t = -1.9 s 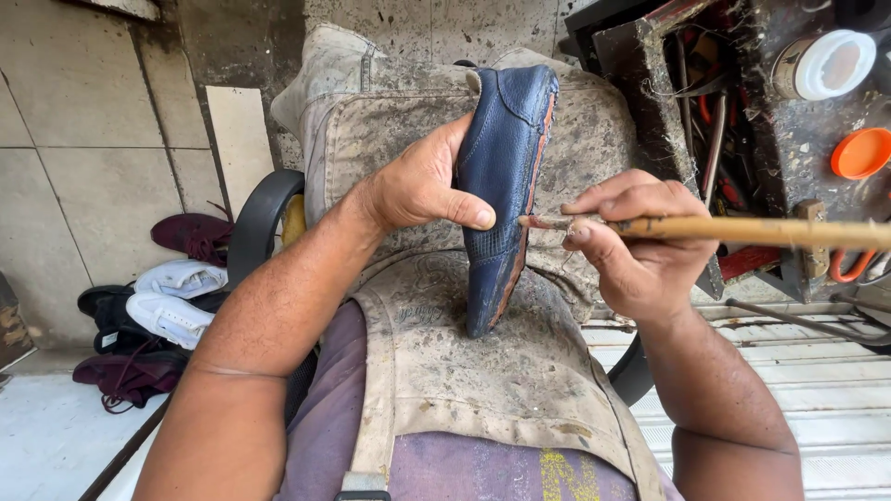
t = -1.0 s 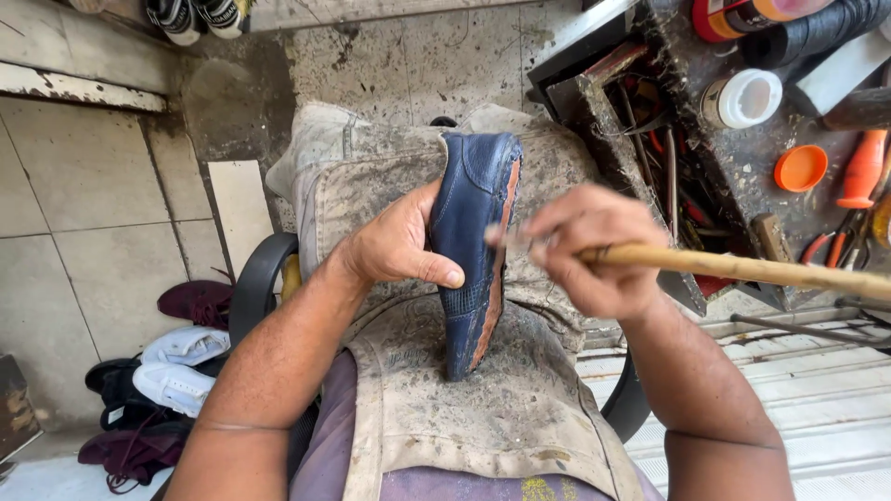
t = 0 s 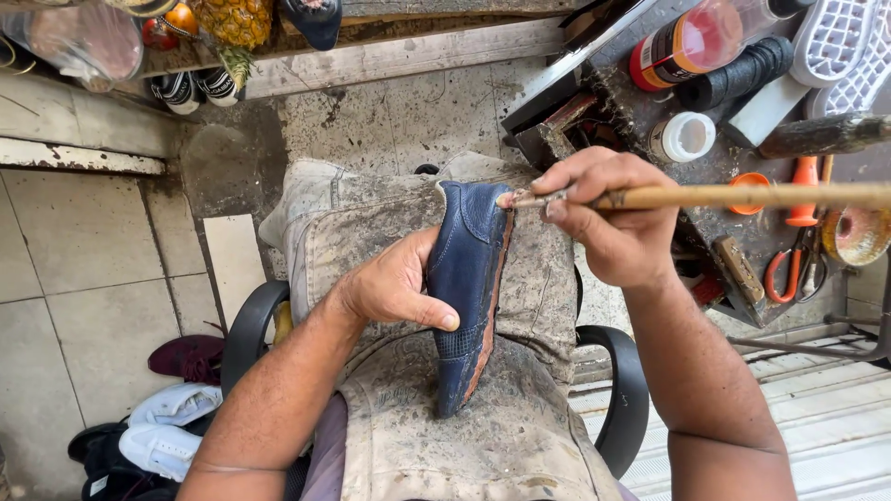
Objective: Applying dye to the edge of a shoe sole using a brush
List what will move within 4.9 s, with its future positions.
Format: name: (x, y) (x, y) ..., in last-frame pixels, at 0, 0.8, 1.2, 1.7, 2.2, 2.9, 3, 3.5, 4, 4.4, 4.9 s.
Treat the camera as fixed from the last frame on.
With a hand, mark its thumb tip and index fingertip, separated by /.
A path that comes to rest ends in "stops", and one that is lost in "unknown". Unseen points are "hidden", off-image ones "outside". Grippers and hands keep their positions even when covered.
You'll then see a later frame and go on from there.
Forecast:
navy blue leather shoe: (469, 288) (463, 283) (461, 280) (450, 282) (462, 292) (464, 282) (455, 276) (435, 284) (436, 281) (438, 271) (435, 292)
long wooden-handled brush: (717, 196) (674, 252) (625, 268) (641, 274) (708, 192) (636, 176) (602, 202) (861, 242) outside (879, 167) (644, 287)
left hand: (457, 334)/(484, 271) (460, 324)/(480, 257) (456, 324)/(477, 254) (442, 323)/(464, 252) (455, 332)/(483, 275) (443, 318)/(481, 254) (441, 309)/(474, 248) (417, 285)/(444, 220) (428, 289)/(431, 250) (431, 267)/(434, 231) (443, 301)/(435, 251)
right hand: (548, 205)/(572, 205) (523, 256)/(549, 258) (501, 309)/(522, 304) (496, 317)/(524, 309) (551, 218)/(579, 208) (514, 233)/(539, 211) (495, 272)/(514, 251) (735, 196)/(748, 191) (708, 138)/(715, 133) (754, 140)/(776, 137) (566, 329)/(586, 298)

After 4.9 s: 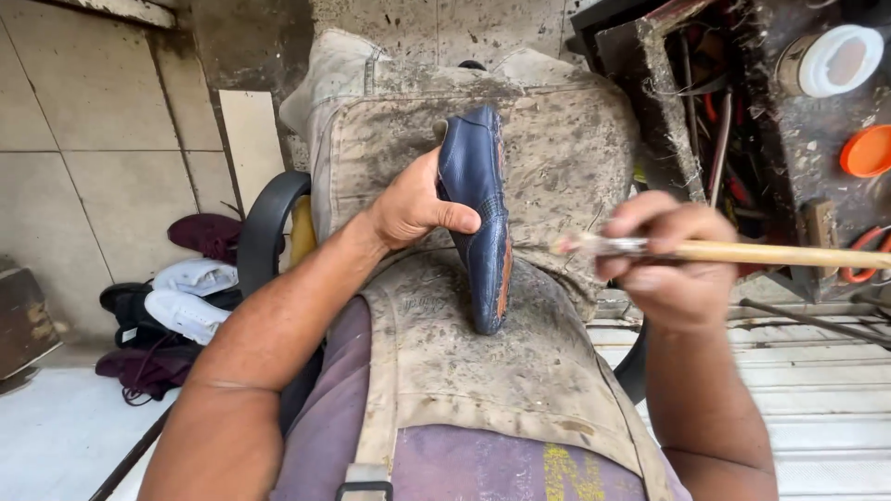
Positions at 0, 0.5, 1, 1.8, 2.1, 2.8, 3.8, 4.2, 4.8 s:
navy blue leather shoe: (477, 216) (479, 212) (478, 215) (486, 210) (490, 211) (473, 218) (474, 216) (476, 212) (497, 213)
long wooden-handled brush: (745, 253) (696, 234) (666, 278) (698, 230) (717, 215) (647, 347) (653, 264) (693, 241) (717, 216)
left hand: (486, 227)/(485, 167) (485, 237)/(488, 174) (484, 235)/(486, 176) (486, 259)/(495, 182) (488, 254)/(501, 182) (473, 235)/(475, 179) (475, 244)/(480, 179) (476, 249)/(486, 177) (490, 270)/(510, 192)
right hand: (629, 284)/(662, 254) (554, 253)/(581, 240) (544, 288)/(572, 285) (558, 251)/(588, 246) (566, 217)/(602, 216) (526, 338)/(538, 344) (526, 290)/(555, 285) (549, 231)/(579, 231) (563, 247)/(598, 242)

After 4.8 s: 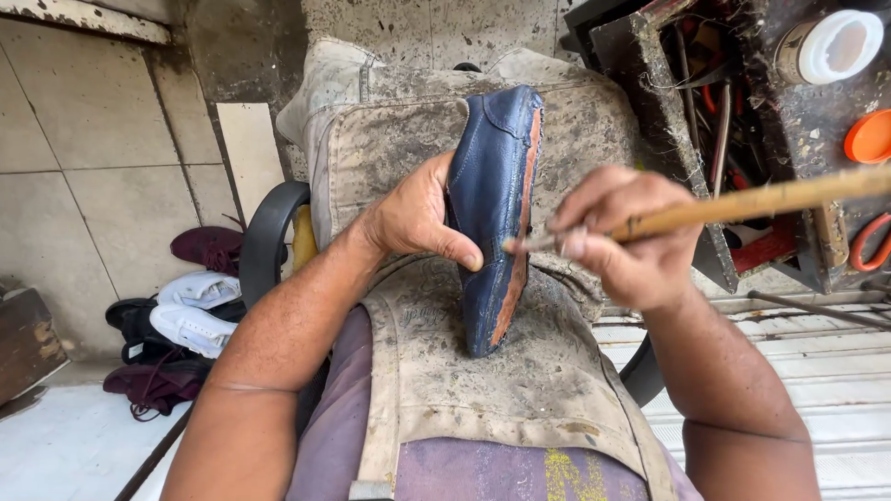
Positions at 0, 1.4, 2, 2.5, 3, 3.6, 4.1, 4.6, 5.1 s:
navy blue leather shoe: (494, 216) (515, 220) (521, 218) (534, 191) (549, 188) (517, 218) (563, 220) (478, 161) (473, 153)
long wooden-handled brush: (717, 210) (775, 90) (861, 251) (859, 232) (836, 288) (850, 313) (799, 320) outside outside
left hand: (490, 273)/(507, 194) (505, 274)/(534, 202) (523, 174)/(570, 156) (500, 133)/(524, 136) (552, 238)/(543, 129) (494, 174)/(523, 197) (544, 249)/(548, 184) (495, 216)/(453, 103) (481, 201)/(444, 112)
right hand: (562, 247)/(597, 241) (593, 165)/(633, 142) (671, 200)/(713, 209) (653, 168)/(676, 177) (649, 190)/(672, 202) (647, 194)/(660, 215) (610, 237)/(635, 265) outside outside

